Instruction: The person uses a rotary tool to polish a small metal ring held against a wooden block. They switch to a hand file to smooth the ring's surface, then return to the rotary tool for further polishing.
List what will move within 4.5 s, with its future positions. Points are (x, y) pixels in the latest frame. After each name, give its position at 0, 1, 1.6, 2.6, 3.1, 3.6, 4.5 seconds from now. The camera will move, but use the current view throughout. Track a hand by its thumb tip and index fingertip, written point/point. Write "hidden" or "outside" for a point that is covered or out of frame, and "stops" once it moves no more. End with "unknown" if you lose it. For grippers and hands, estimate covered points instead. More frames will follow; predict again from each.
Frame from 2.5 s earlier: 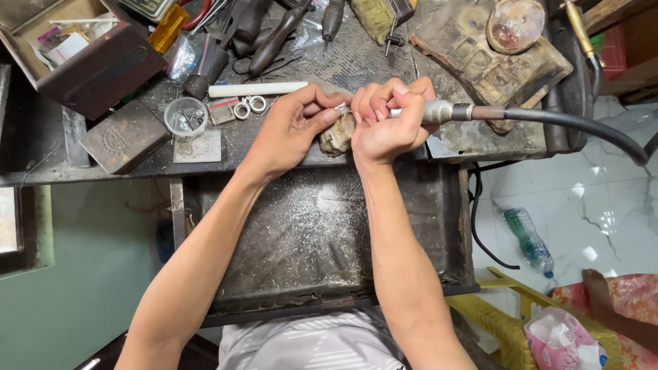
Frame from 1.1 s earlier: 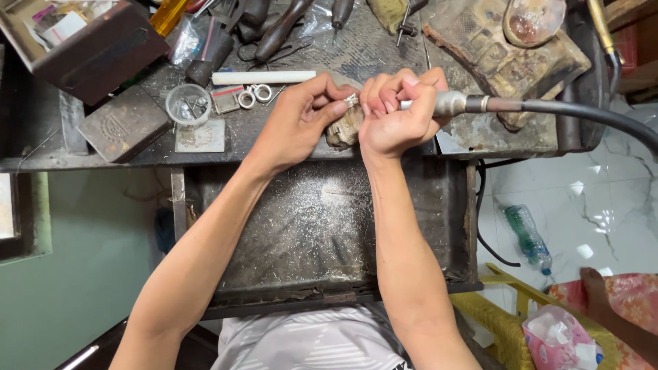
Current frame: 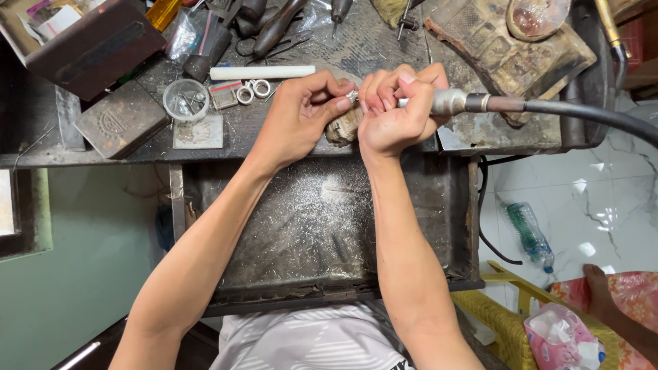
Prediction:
left hand: (351, 102)/(336, 106) (353, 99)/(336, 106) (347, 98)/(344, 96) (348, 104)/(339, 107) (348, 102)/(337, 106) (350, 101)/(358, 86) (353, 102)/(353, 89)

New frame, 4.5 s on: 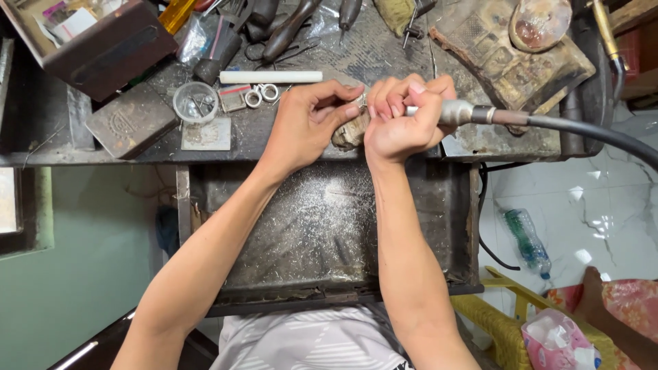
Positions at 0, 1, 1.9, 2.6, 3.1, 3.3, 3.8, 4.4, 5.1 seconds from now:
silver rotary tool handpiece with black cable: (443, 112) (440, 110) (484, 115) (433, 105) (420, 106) (420, 106) (420, 106) (420, 106) (410, 114)
silver ring: (361, 102) (360, 100) (346, 92) (325, 99) (316, 102) stops
T-shaped chuck key: (411, 30) (411, 30) (411, 30) (411, 30) (411, 30) (411, 30) (415, 26) (420, 44) (427, 71)
thin metal burr bit: hidden hidden (408, 98) (388, 88) (382, 85) (382, 85) hidden hidden hidden
left hand: (359, 110)/(359, 97) (357, 108)/(360, 104) (344, 101)/(352, 69) (324, 110)/(335, 77) (334, 188)/(348, 179) (344, 200)/(344, 195) (346, 206)/(345, 204) (345, 202)/(347, 201) (360, 190)/(370, 161)
right hand: (413, 83)/(416, 104) (406, 87)/(416, 105) (484, 82)/(471, 105) (443, 103)/(428, 103) (445, 121)/(425, 119) (430, 103)/(436, 85) (407, 52)/(422, 34) (406, 45)/(414, 42) (419, 75)/(421, 66)

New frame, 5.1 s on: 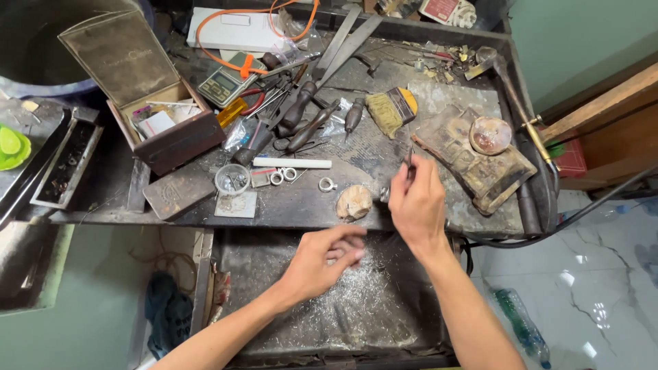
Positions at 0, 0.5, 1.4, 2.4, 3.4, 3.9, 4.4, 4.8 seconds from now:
silver rotary tool handpiece with black cable: (399, 196) (395, 258) (389, 251) (369, 231) (380, 248) stops
T-shaped chuck key: (410, 166) (389, 207) (374, 241) (355, 221) (354, 247) (358, 247) stops
short awl with dark handle: (354, 116) (354, 116) (354, 116) (354, 116) (354, 116) (354, 116) (339, 114) (342, 118)
left hand: (360, 255)/(368, 232) (385, 269)/(386, 245) (363, 249)/(350, 253) (344, 229)/(347, 232) (345, 238)/(341, 248) stops
right hand: (404, 169)/(406, 163) (387, 212)/(382, 210) (377, 250)/(375, 239) (357, 243)/(349, 227) (366, 138)/(375, 130) (372, 128)/(362, 117) (374, 129)/(352, 118) (386, 138)/(353, 115)

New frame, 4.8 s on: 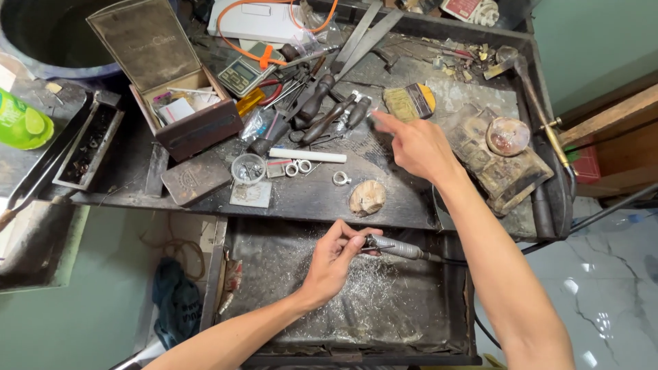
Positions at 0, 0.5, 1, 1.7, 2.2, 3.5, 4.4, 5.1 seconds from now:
silver rotary tool handpiece with black cable: (396, 247) (395, 246) (396, 246) (387, 247) (388, 244) (396, 250) (410, 247) (399, 240)
T-shaped chuck key: (373, 246) (372, 245) (371, 245) (367, 238) hidden hidden (385, 239) (381, 240)
left hand: (363, 236)/(358, 245) (362, 235)/(356, 245) (360, 235)/(362, 238) (356, 233)/(356, 241) (346, 231)/(348, 236) (316, 170)/(305, 178) (359, 232)/(358, 237) (357, 232)/(355, 233)
right hand: (403, 136)/(371, 111) (412, 162)/(384, 153) (433, 191)/(411, 169) (355, 276)/(363, 248) (378, 244)/(368, 232) (371, 254)/(370, 232) (391, 251)/(395, 217) (406, 239)/(389, 233)

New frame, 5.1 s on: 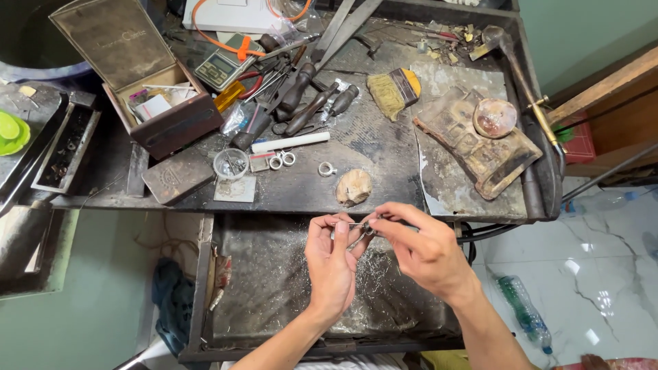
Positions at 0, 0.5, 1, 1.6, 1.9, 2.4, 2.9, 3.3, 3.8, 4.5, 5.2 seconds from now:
silver rotary tool handpiece with black cable: (385, 229) (384, 231) (381, 229) (382, 226) (381, 227) (380, 225) (387, 230) (386, 233) (389, 234) (399, 235) (400, 235)
T-shaped chuck key: (366, 230) (366, 232) (363, 228) (378, 227) (377, 225) (374, 223) (383, 230) (381, 232) (384, 234) stops
left hand: (343, 223)/(341, 224) (343, 224)/(341, 225) (346, 222)/(343, 225) (367, 231)/(360, 215) (371, 232)/(364, 222) (371, 231)/(361, 229) (376, 234)/(364, 229) (377, 238)/(367, 235) (378, 241)/(365, 246) (380, 240)/(363, 252) (376, 237)/(360, 249)
right hand: (391, 228)/(373, 223) (394, 226)/(374, 222) (381, 228)/(370, 220) (404, 242)/(375, 220) (380, 234)/(365, 208) (387, 233)/(384, 217) (397, 235)/(397, 236) (413, 240)/(394, 236) (388, 240)/(400, 247) (392, 240)/(397, 250) (390, 236)/(394, 248)

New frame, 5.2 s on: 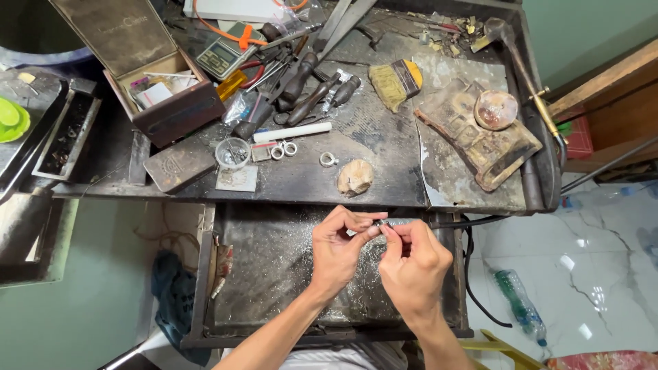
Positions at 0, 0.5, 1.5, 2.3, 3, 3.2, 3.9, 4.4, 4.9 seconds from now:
silver rotary tool handpiece with black cable: (401, 224) (398, 221) (392, 217) (397, 218) (413, 229) (409, 217) (446, 169) (419, 149) (414, 144)
T-shaped chuck key: (387, 225) (373, 135) (368, 116) stops
white cylindrical stick: (293, 132) (293, 132) (293, 132) (293, 132) (293, 132) (293, 132) (293, 132) (293, 132) (351, 123)
thin metal burr bit: hidden hidden hidden hidden (374, 223) (367, 205) (402, 146) (370, 136) (362, 135)
left hand: (377, 226)/(361, 238) (375, 219)/(363, 222) (362, 212)/(356, 216) (362, 213)/(356, 219) (363, 215)/(363, 213) (336, 167)/(334, 156) (356, 126)/(351, 115) (311, 136)/(307, 130) (350, 133)/(343, 127)
right hand: (391, 226)/(396, 237) (390, 145)/(384, 134) (391, 244)/(389, 234) unknown

